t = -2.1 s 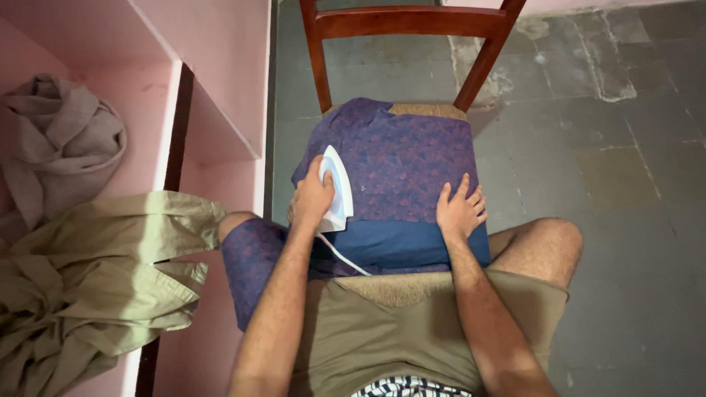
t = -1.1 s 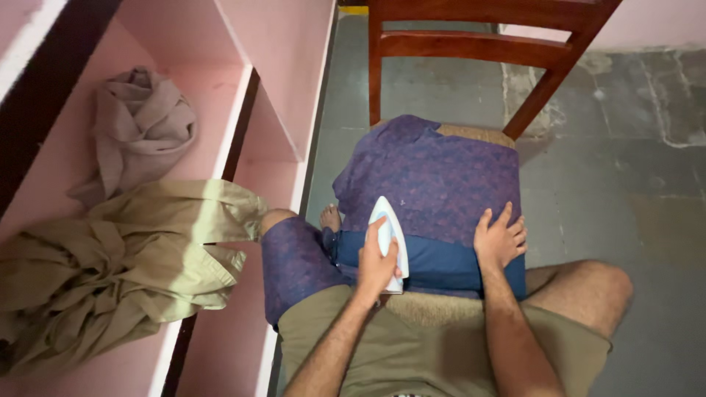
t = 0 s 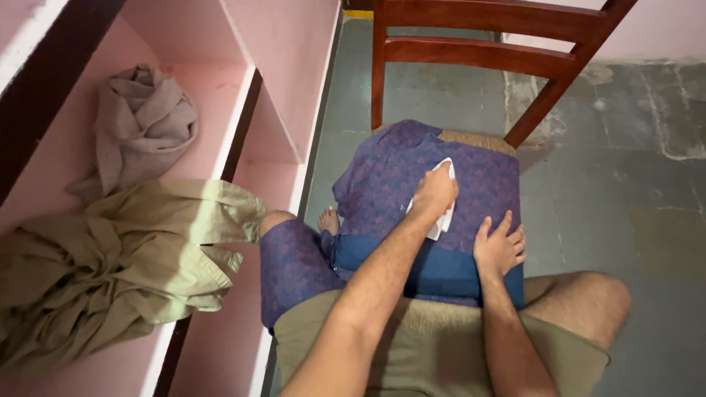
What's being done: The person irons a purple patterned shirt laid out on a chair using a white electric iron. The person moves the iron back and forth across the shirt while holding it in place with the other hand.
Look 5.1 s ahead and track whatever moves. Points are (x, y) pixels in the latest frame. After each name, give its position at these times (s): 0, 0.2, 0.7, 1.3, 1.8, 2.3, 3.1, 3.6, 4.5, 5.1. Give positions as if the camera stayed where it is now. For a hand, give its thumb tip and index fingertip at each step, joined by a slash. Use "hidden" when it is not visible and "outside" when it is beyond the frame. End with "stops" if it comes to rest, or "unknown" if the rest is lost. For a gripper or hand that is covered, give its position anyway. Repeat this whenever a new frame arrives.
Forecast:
white and blue electric iron: (438, 200) (433, 190) (397, 180) (374, 188) (365, 217) (370, 233) (379, 191) (380, 226) (382, 213) (374, 194)
left hand: (453, 181)/(449, 165) (442, 169)/(439, 162) (401, 160)/(396, 144) (375, 168)/(372, 153) (365, 199)/(359, 182) (371, 213)/(365, 197) (379, 168)/(374, 154) (379, 203)/(370, 187) (382, 189)/(373, 174) (371, 171)/(366, 160)

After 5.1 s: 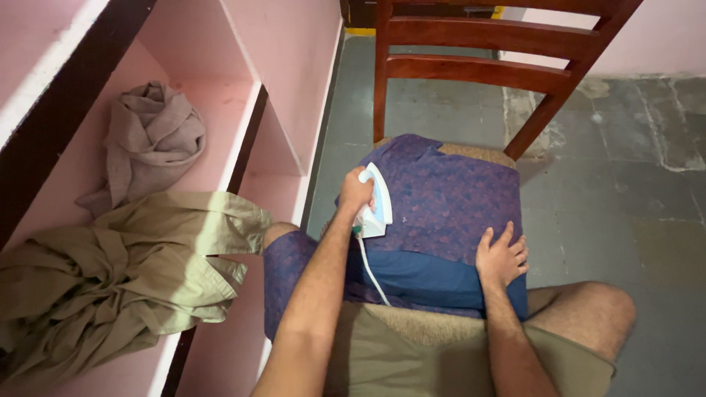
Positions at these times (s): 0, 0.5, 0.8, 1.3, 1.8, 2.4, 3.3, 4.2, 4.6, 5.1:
white and blue electric iron: (374, 202) (380, 236) (384, 248) (386, 219) (383, 205) (382, 248) (387, 205) (384, 214) (384, 236) (396, 234)
left hand: (370, 179)/(365, 168) (381, 218)/(374, 201) (386, 235)/(377, 214) (386, 198)/(377, 182) (383, 184)/(378, 170) (383, 230)/(374, 212) (386, 183)/(379, 169) (382, 199)/(373, 180) (385, 220)/(376, 202) (399, 204)/(390, 194)
right hand: (488, 230)/(513, 223) (487, 229)/(512, 221) (487, 230)/(512, 222) (487, 230)/(512, 222) (487, 231)/(512, 222) (487, 230)/(512, 221) (487, 231)/(513, 223) (487, 230)/(511, 221) (487, 225)/(514, 218) (411, 233)/(405, 245)

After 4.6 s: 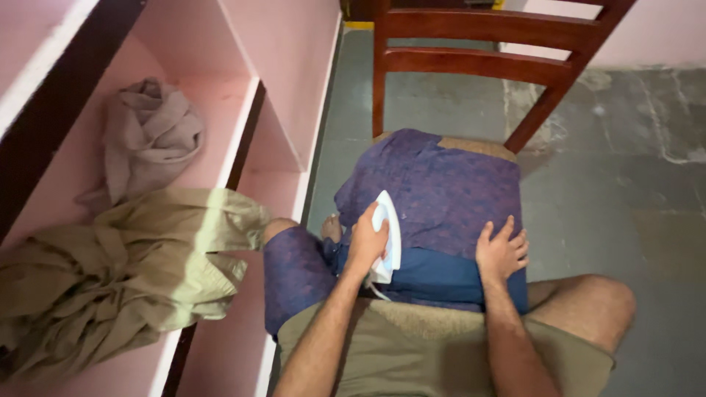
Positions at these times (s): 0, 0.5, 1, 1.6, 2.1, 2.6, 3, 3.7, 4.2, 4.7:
white and blue electric iron: (385, 237) (397, 235) (403, 229) (404, 231) (408, 235) (434, 236) (457, 244) (515, 257) (507, 209) (499, 235)
left hand: (386, 222)/(377, 204) (399, 206)/(391, 196) (408, 210)/(397, 194) (407, 212)/(395, 195) (414, 211)/(404, 196) (417, 201)/(397, 188) (390, 223)/(360, 208) stops
right hand: (488, 226)/(515, 219) (412, 234)/(406, 247) (462, 262)/(475, 247) (438, 254)/(447, 240) (438, 245)/(441, 239) (442, 232)/(447, 219) (459, 237)/(477, 219) (527, 244)/(528, 235) (518, 195)/(514, 184) (509, 222)/(507, 207)

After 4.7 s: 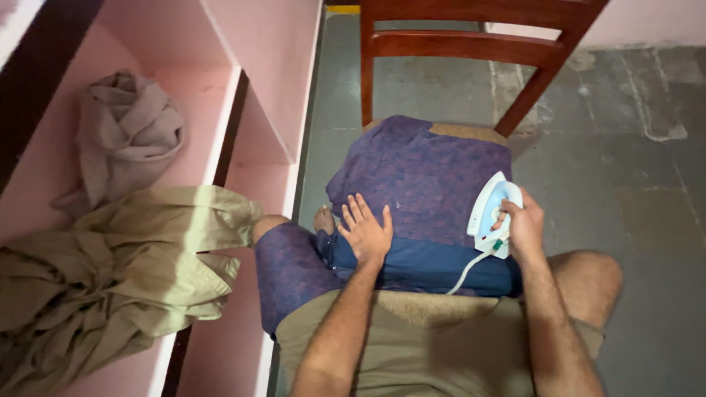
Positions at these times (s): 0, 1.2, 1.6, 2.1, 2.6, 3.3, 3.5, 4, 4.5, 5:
white and blue electric iron: (495, 215) (452, 189) (430, 193) (504, 203) (506, 236) (496, 204) (486, 195) (447, 188) (458, 216) (491, 212)
right hand: (505, 201)/(503, 187) (453, 180)/(452, 164) (430, 184)/(434, 160) (515, 188)/(514, 176) (516, 225)/(518, 209) (504, 191)/(503, 178) (493, 180)/(495, 168) (449, 178)/(461, 156) (458, 206)/(466, 184) (498, 201)/(500, 187)

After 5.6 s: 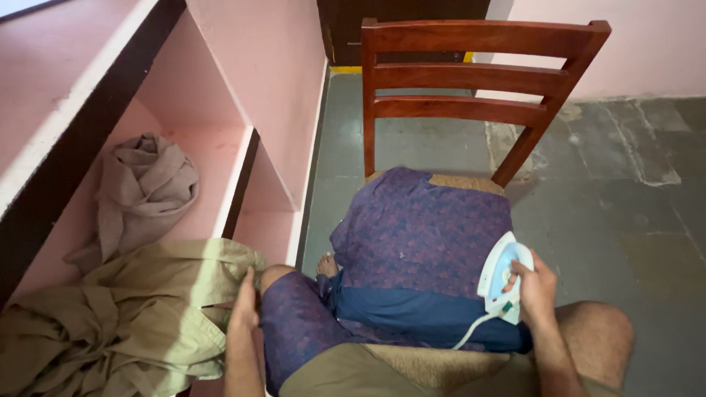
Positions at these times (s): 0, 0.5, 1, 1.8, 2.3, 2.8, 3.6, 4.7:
white and blue electric iron: (505, 277) (501, 295) (499, 281) (496, 259) (483, 287) (487, 276) (454, 250) (484, 287)
left hand: (251, 266)/(271, 279) (267, 286)/(270, 295) (378, 250)/(364, 239) (393, 262)/(373, 244) (392, 261)/(372, 243) (376, 255)/(349, 245) stops
right hand: (512, 263)/(513, 247) (508, 283)/(513, 264) (508, 268)/(508, 251) (503, 249)/(502, 233) (486, 281)/(496, 258) (495, 265)/(501, 246) (455, 241)/(459, 220) (489, 277)/(494, 256)

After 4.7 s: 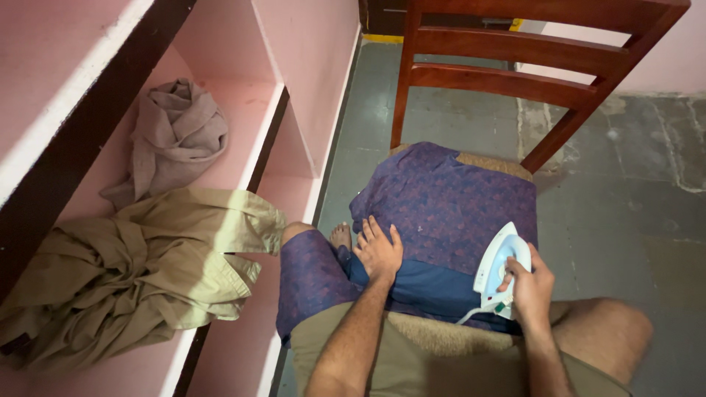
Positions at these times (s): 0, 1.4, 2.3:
white and blue electric iron: (503, 269) (528, 251) (495, 261)
right hand: (510, 260)/(518, 240) (539, 240)/(537, 222) (500, 255)/(512, 229)

